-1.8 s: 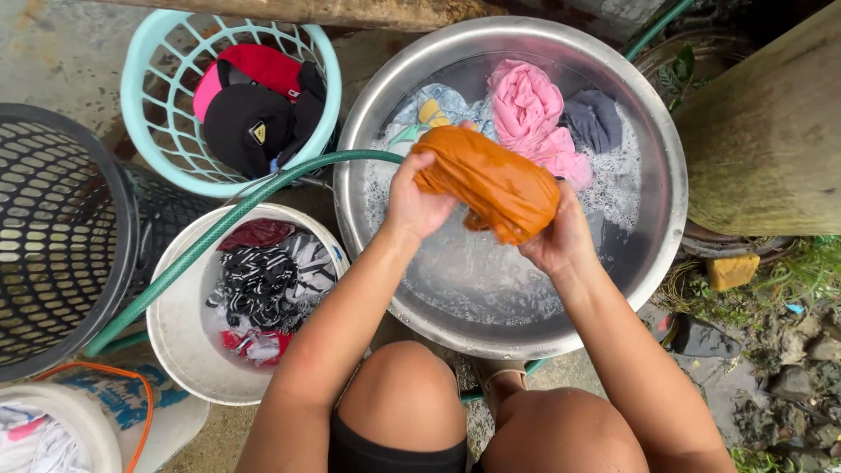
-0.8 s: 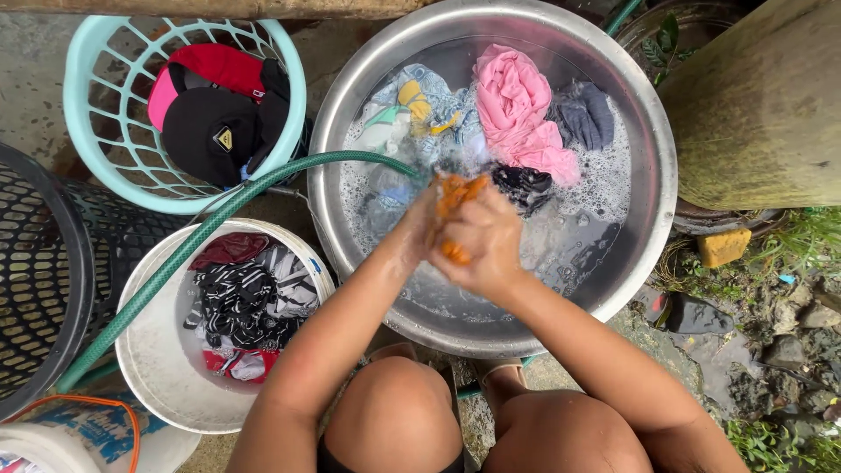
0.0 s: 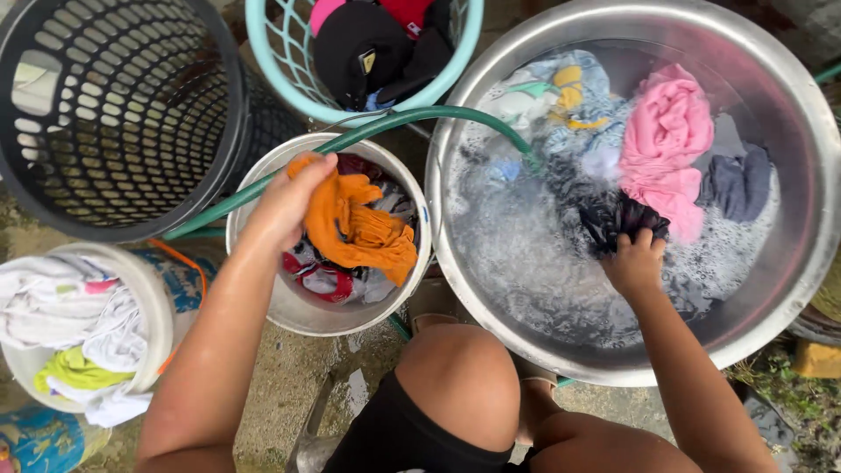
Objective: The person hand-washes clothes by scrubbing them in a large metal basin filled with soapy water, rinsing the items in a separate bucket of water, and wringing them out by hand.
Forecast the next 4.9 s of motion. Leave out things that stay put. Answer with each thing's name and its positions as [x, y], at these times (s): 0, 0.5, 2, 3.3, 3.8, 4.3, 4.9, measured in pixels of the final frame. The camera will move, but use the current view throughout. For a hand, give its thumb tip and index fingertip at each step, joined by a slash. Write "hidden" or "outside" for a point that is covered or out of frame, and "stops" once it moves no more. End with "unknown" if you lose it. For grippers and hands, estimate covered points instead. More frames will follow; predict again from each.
orange garment: [352, 221] hidden [364, 235] stops
black garment: [620, 219] [611, 267] [748, 210] [586, 241] [635, 296] [791, 155] [635, 243]
left hand: [334, 166]/[333, 164] [381, 264]/[376, 243] [839, 249]/outside [546, 228]/[573, 219] [618, 238]/[640, 242] outside [665, 252]/[701, 222]
right hand: [597, 261]/[616, 242] [660, 270]/[659, 271] [677, 230]/[673, 212] [576, 303]/[584, 279] [751, 339]/[744, 295] unknown

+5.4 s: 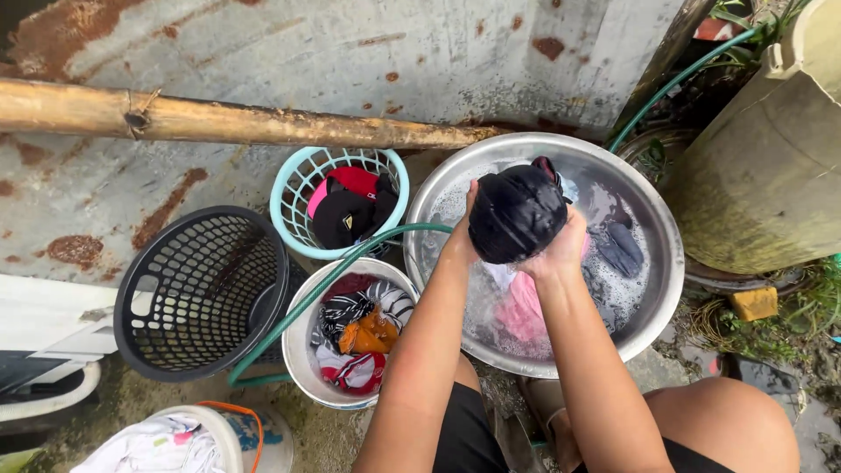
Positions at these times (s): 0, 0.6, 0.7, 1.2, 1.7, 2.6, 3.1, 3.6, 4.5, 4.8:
black garment: [516, 213] [528, 239] [519, 237] [495, 324] [361, 301] hidden hidden hidden hidden hidden
pink garment with white trim: [526, 309] [526, 309] [526, 309] [526, 309] [526, 309] [529, 314] [531, 299] [554, 254] [503, 265] [481, 265]
left hand: [476, 184]/[512, 191] [502, 205]/[516, 210] [497, 204]/[515, 212] [538, 291]/[532, 300] [326, 268]/[336, 271] [403, 373]/[387, 368] [483, 333]/[476, 274] [525, 273]/[519, 235] [455, 241]/[501, 228] [454, 247]/[471, 228]
right hand: [556, 204]/[526, 195] [560, 224]/[543, 211] [546, 221]/[544, 211] [477, 368]/[467, 345] [507, 276]/[501, 269] [531, 325]/[530, 310] [552, 289]/[549, 291] [619, 246]/[611, 249] [543, 244]/[506, 239] [536, 249]/[495, 256]

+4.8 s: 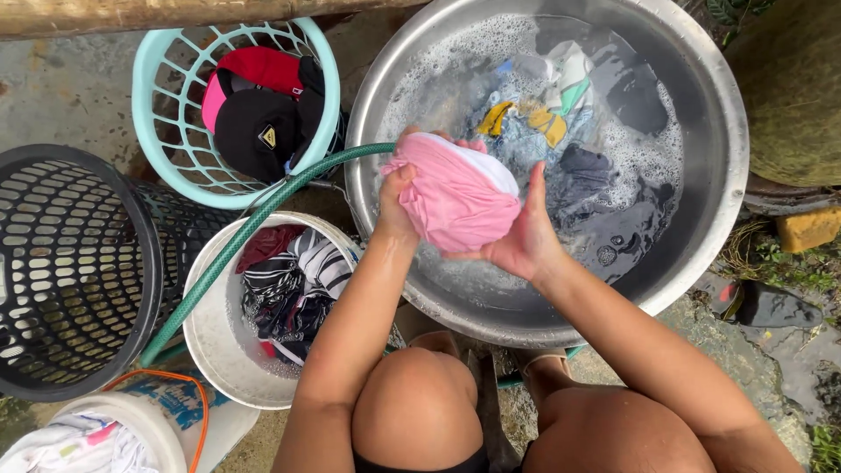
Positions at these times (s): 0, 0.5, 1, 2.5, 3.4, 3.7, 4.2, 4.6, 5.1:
pink garment with white trim: [455, 193] [469, 236] [474, 279] [309, 279] [318, 315] [286, 324] stops
slate gray garment: [580, 175] [580, 175] [580, 175] [518, 231] [538, 250] [562, 279] [537, 197] [521, 178] [492, 279]
left hand: [413, 163]/[441, 127] [497, 187]/[510, 186] [503, 251]/[491, 246] [356, 325]/[318, 253] [309, 352]/[311, 336] [474, 284]/[449, 205] [538, 218]/[570, 178] [464, 146]/[500, 128] [507, 275]/[508, 276]
right hand: [538, 157]/[477, 166] [455, 296]/[461, 283] [454, 345]/[452, 333] [537, 232]/[545, 217] [586, 219]/[593, 211] [637, 220]/[669, 235] [564, 164]/[536, 170] [546, 145]/[534, 147] [450, 339]/[452, 329]

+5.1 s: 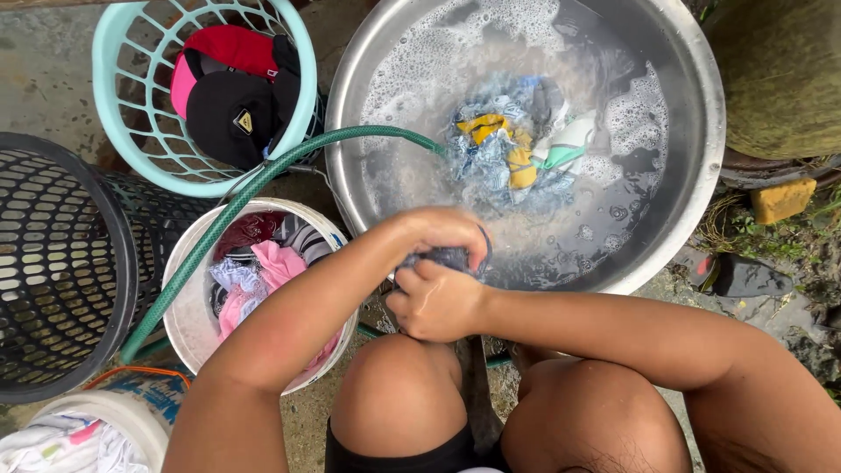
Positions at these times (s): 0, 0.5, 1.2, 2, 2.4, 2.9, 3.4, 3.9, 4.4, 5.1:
slate gray garment: [453, 259] [318, 216] [275, 261] [260, 258] stops
light blue patterned garment with yellow and mint patches: [515, 142] [515, 142] [499, 171] [552, 96] [533, 150] [483, 145] [489, 150] [455, 237] [264, 223] [229, 286]
left hand: [477, 256]/[479, 257] [296, 188]/[302, 182] [358, 292]/[324, 269] [504, 136]/[496, 96] [514, 167]/[544, 100] [456, 110]/[485, 96] [470, 110]/[481, 113] [505, 187]/[512, 197] [264, 191]/[287, 180] [299, 303]/[285, 265]
right hand: [420, 321]/[422, 311] [432, 190]/[433, 185] [485, 268]/[484, 254] outside/[826, 11] [529, 139]/[491, 130] [547, 126]/[502, 108] [540, 134]/[539, 126] [456, 277]/[451, 271] [349, 198]/[350, 160] [327, 312]/[266, 271]

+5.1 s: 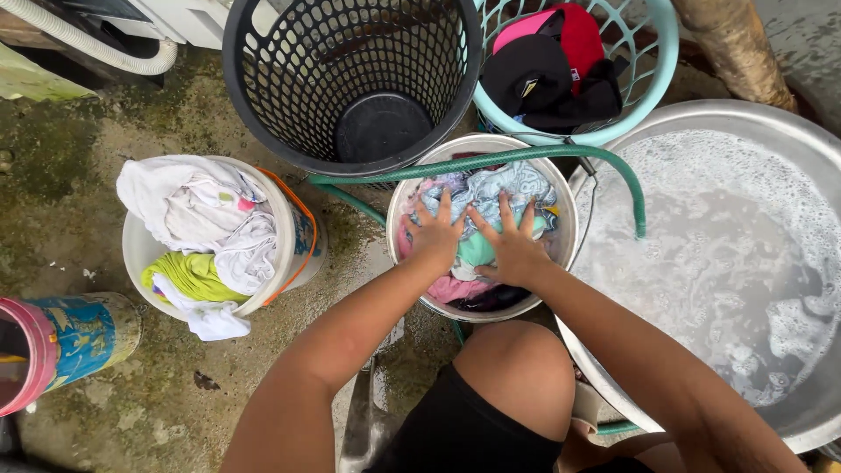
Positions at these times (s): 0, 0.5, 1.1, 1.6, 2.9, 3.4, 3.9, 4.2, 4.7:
light blue patterned garment with yellow and mint patches: [489, 208] [478, 201] [483, 230] [483, 230] [462, 194] [435, 184] [435, 184] [435, 184] hidden
left hand: [449, 249]/[464, 213] [449, 237]/[456, 208] [395, 233]/[394, 217] [414, 192]/[413, 188] [472, 248]/[465, 211] [504, 295]/[514, 269] [507, 286]/[517, 272] [472, 257]/[487, 250] [454, 245]/[468, 240]
right hand: [478, 278]/[468, 209] [485, 241]/[471, 197] [496, 253]/[498, 240] [504, 198]/[528, 167] [491, 250]/[507, 232] [477, 153]/[473, 158] [478, 186]/[491, 168] [533, 200]/[530, 199] [475, 264]/[484, 257]

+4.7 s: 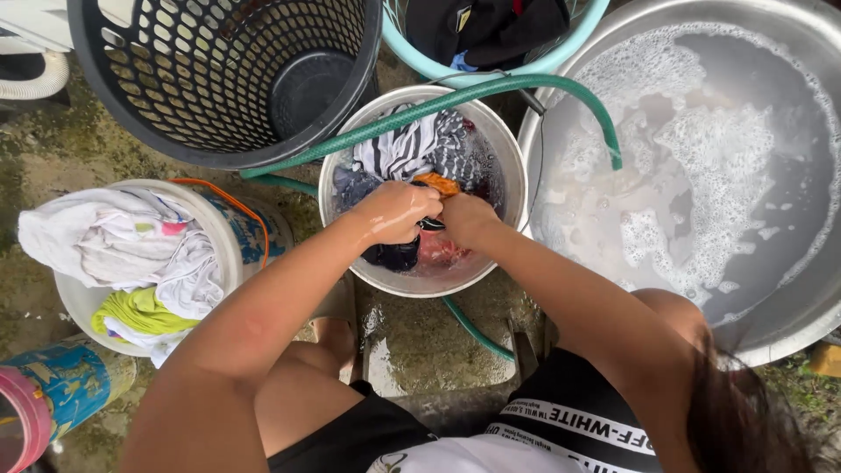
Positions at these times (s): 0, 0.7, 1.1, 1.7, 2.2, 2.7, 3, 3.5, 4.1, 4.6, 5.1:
coral garment with black band: [438, 243] [410, 231] [418, 223] [429, 223] [432, 230] [427, 216] [451, 227] stops
left hand: [414, 230]/[428, 221] [375, 209]/[387, 180] [385, 259]/[392, 160] [415, 221]/[393, 169] [429, 224]/[423, 180] [437, 238]/[428, 230] [373, 208]/[359, 189] outside outside unknown
right hand: [445, 241]/[453, 232] [443, 214]/[466, 208] [434, 248]/[405, 157] [437, 211]/[402, 166] [450, 255]/[421, 199] [462, 253]/[452, 231] [500, 220]/[492, 200] [295, 177]/[294, 164] [390, 163]/[404, 156] [404, 189]/[409, 169] [462, 173]/[457, 163]

